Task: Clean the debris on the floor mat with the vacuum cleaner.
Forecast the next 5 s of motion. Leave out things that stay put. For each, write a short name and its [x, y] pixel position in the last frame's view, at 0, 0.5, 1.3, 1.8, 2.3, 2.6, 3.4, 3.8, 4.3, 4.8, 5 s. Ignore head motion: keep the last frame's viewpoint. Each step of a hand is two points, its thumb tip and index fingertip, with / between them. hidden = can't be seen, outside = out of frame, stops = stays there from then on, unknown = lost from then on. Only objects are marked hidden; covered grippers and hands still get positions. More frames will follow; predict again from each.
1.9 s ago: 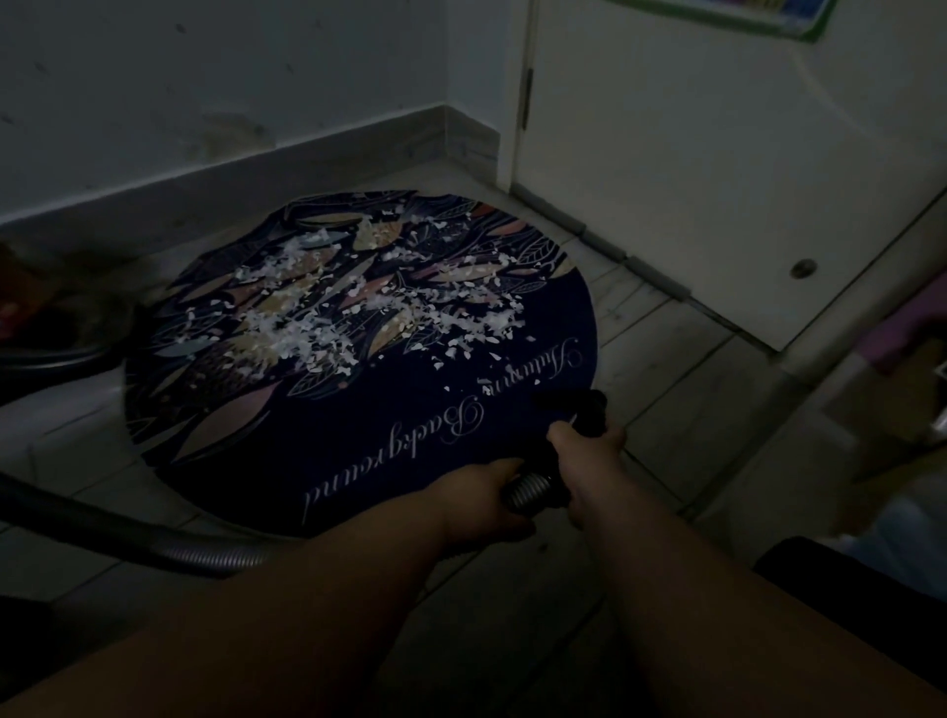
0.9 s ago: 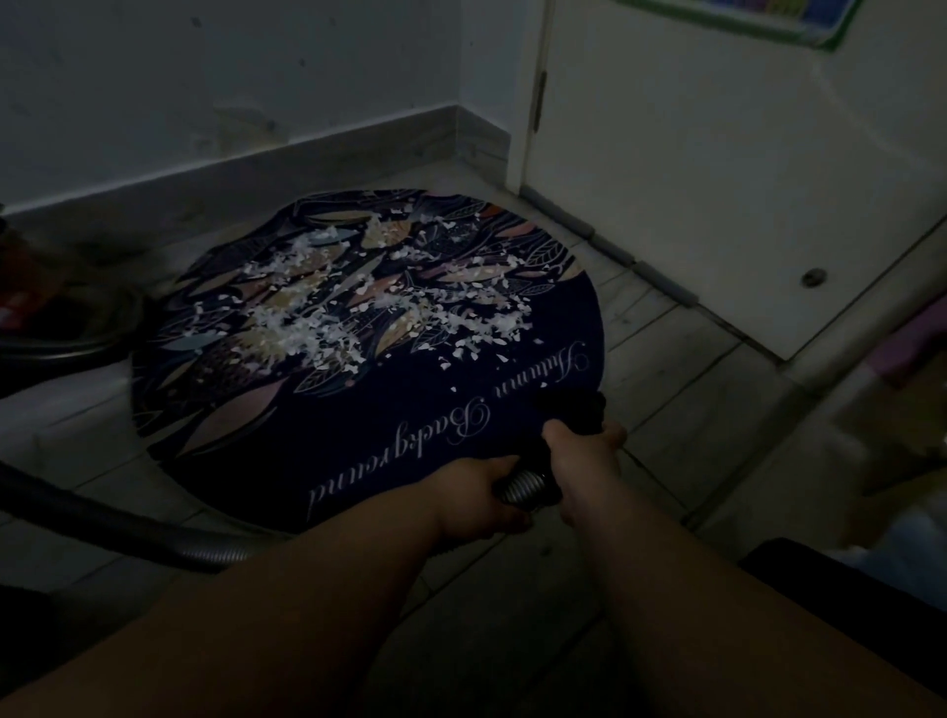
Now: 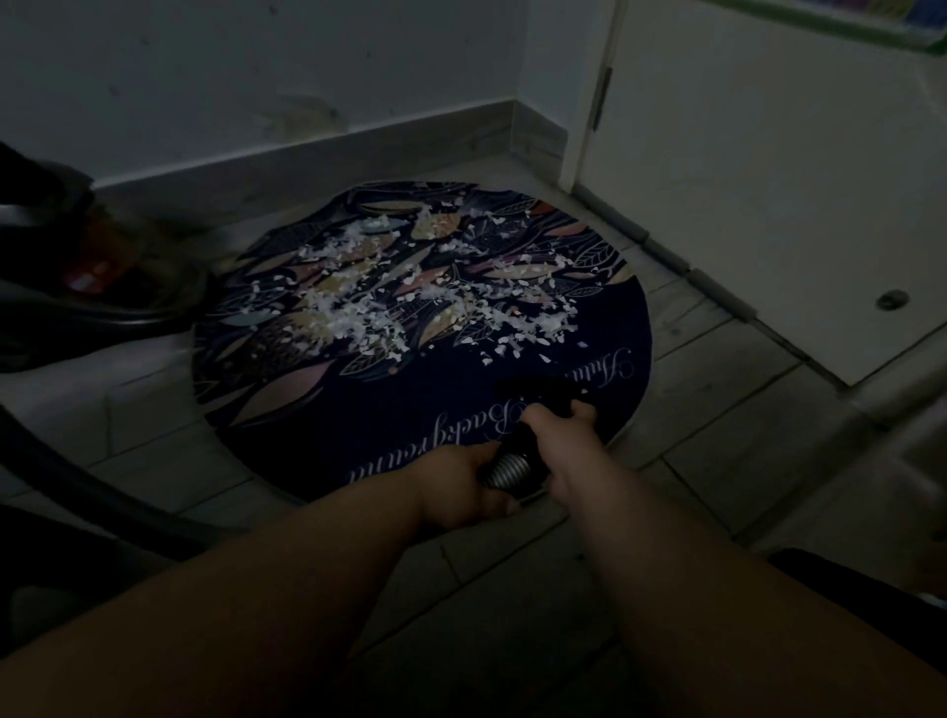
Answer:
gray ribbed vacuum hose with black nozzle: [513, 465] [556, 465] [589, 482] [533, 453] [505, 435] [490, 430] [572, 438] [597, 417] [590, 399] [551, 407] [533, 414]
left hand: [518, 502]/[516, 443] [560, 496]/[550, 431] [590, 515]/[582, 447] [540, 482]/[530, 420] [508, 461]/[502, 410] [486, 469]/[485, 402] [551, 466]/[559, 417] [573, 438]/[579, 395] [568, 420]/[571, 378] [530, 438]/[530, 390] [511, 447]/[515, 395]
right hand: [519, 408]/[565, 394] [577, 415]/[622, 405] [611, 438]/[657, 434] [552, 401]/[597, 394] [507, 388]/[567, 376] [489, 383]/[545, 368] [595, 391]/[646, 388] [625, 376]/[674, 380] [613, 355]/[654, 351] [564, 355]/[607, 342] [542, 360]/[585, 345]

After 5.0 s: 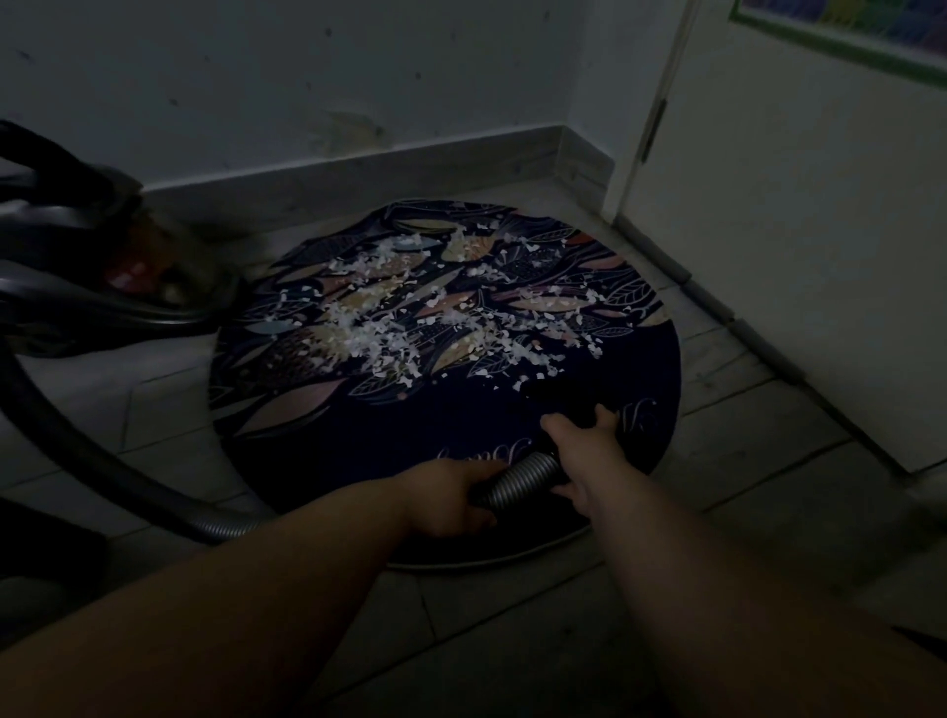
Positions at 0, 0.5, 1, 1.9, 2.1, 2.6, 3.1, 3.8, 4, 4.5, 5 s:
gray ribbed vacuum hose with black nozzle: [527, 475] [495, 449] [530, 446] [532, 447] [515, 461] [499, 457] [456, 446] [545, 442] [535, 432] [528, 429] [504, 435]
left hand: [495, 515]/[509, 454] [454, 497]/[475, 427] [494, 488]/[515, 433] [503, 493]/[517, 435] [487, 507]/[500, 452] [484, 502]/[482, 456] [438, 491]/[437, 454] [528, 475]/[528, 433] [519, 465]/[518, 428] [515, 462]/[514, 419] [485, 467]/[492, 434]
right hand: [544, 417]/[596, 402] [517, 385]/[579, 369] [562, 391]/[618, 390] [549, 388]/[590, 386] [534, 399]/[579, 394] [520, 398]/[567, 393] [467, 386]/[509, 382] [572, 386]/[619, 386] [561, 375]/[604, 376] [556, 368]/[601, 367] [524, 373]/[568, 371]

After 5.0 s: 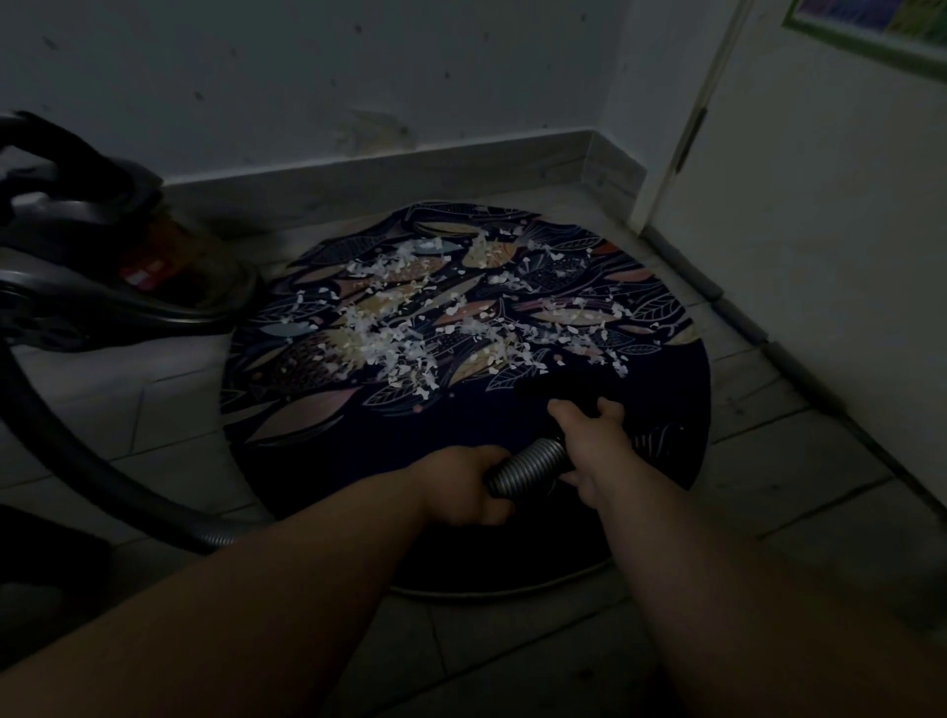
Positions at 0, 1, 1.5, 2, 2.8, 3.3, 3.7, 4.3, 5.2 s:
gray ribbed vacuum hose with black nozzle: [530, 466] [535, 455] [514, 450] [461, 464] [412, 468] [416, 458] [384, 463] [419, 450] [405, 448]
left hand: [511, 506]/[517, 467] [520, 490]/[521, 440] [500, 490]/[495, 455] [440, 512]/[432, 484] [391, 519]/[389, 474] [403, 500]/[395, 467] [371, 507]/[363, 479] [409, 489]/[403, 459] [393, 487]/[389, 458]
right hand: [553, 400]/[598, 397] [566, 392]/[614, 394] [531, 387]/[573, 382] [467, 398]/[510, 385] [417, 416]/[477, 396] [419, 403]/[476, 381] [380, 409]/[433, 382] [433, 394]/[485, 375] [412, 395]/[464, 371]

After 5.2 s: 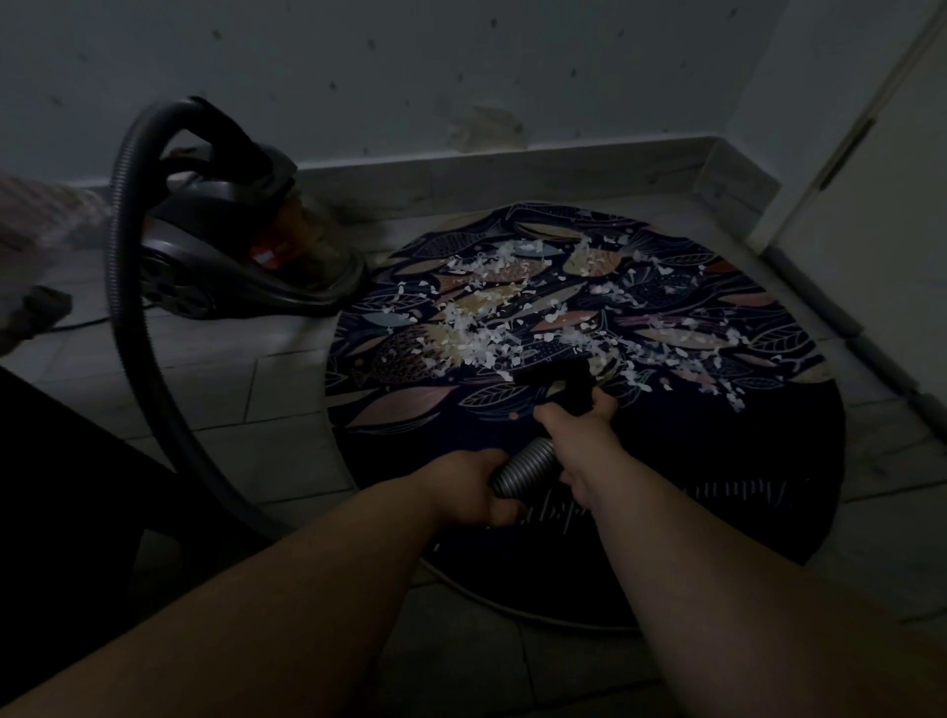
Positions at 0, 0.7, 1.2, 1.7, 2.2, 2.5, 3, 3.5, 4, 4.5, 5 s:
gray ribbed vacuum hose with black nozzle: [528, 465] [522, 469] [591, 477] [651, 484] [708, 491] [749, 498] [774, 495] [759, 483] [767, 480] [747, 466] [715, 465]
left hand: [522, 507]/[512, 473] [516, 511]/[505, 476] [590, 527]/[581, 461] [647, 529]/[643, 478] [703, 530]/[699, 482] [737, 532]/[737, 487] [760, 523]/[760, 483] [747, 519]/[743, 472] [758, 515]/[755, 469] [743, 502]/[734, 458] [716, 506]/[703, 456]
right hand: [539, 410]/[589, 389] [533, 411]/[583, 392] [616, 420]/[671, 412] [679, 429]/[735, 426] [743, 439]/[803, 444] [782, 447]/[853, 453] [813, 452]/[881, 460] [798, 437]/[862, 445] [812, 439]/[876, 450] [785, 421]/[848, 427] [739, 415]/[793, 410]

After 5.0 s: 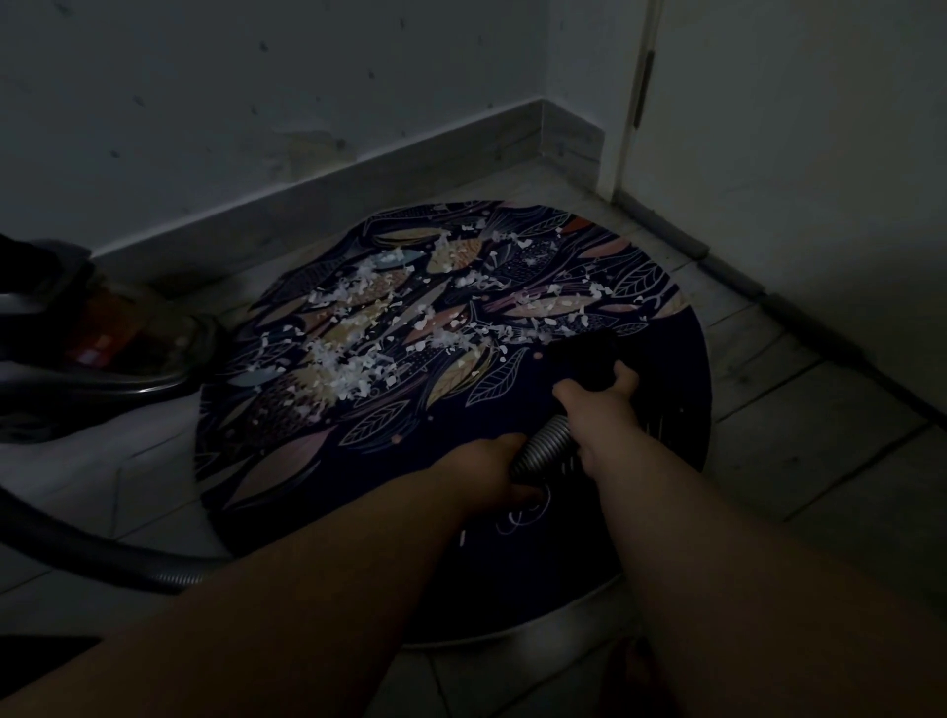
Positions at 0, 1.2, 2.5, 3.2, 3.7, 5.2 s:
gray ribbed vacuum hose with black nozzle: [546, 444] [466, 476] [454, 462] [379, 481] [345, 491] [238, 553]
left hand: [540, 491]/[533, 440] [459, 532]/[453, 473] [450, 514]/[442, 460] [372, 536]/[364, 481] [338, 549]/[328, 496] [223, 618]/[214, 581]
right hand: [558, 387]/[614, 363] [475, 414]/[528, 383] [462, 396]/[512, 369] [384, 414]/[434, 382] [346, 425]/[397, 387] [222, 494]/[282, 438]

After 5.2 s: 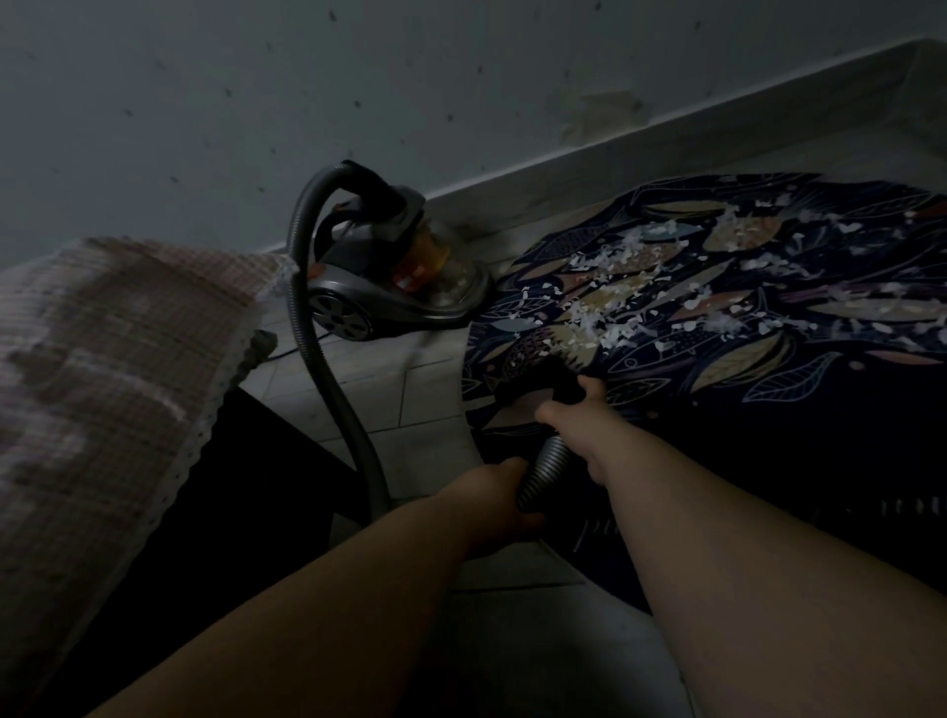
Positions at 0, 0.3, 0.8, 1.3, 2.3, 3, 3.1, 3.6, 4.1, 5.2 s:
gray ribbed vacuum hose with black nozzle: [546, 468] [571, 467] [668, 439] [775, 417] [847, 410] [848, 399] [856, 401] [765, 400] [676, 409] [611, 411]
left hand: [547, 516]/[530, 483] [572, 515]/[557, 473] [668, 486]/[649, 437] [773, 466]/[750, 415] [843, 455]/[819, 406] [844, 437]/[828, 381] [854, 444]/[833, 385] [760, 445]/[747, 394] [665, 454]/[661, 399] [589, 454]/[583, 406]
right hand: [538, 413]/[580, 380] [571, 407]/[612, 381] [682, 379]/[737, 362] [804, 355]/[879, 343] [885, 347]/outside [894, 336]/outside [892, 335]/outside [783, 337]/[846, 326] [683, 349]/[745, 336] [616, 356]/[677, 345]

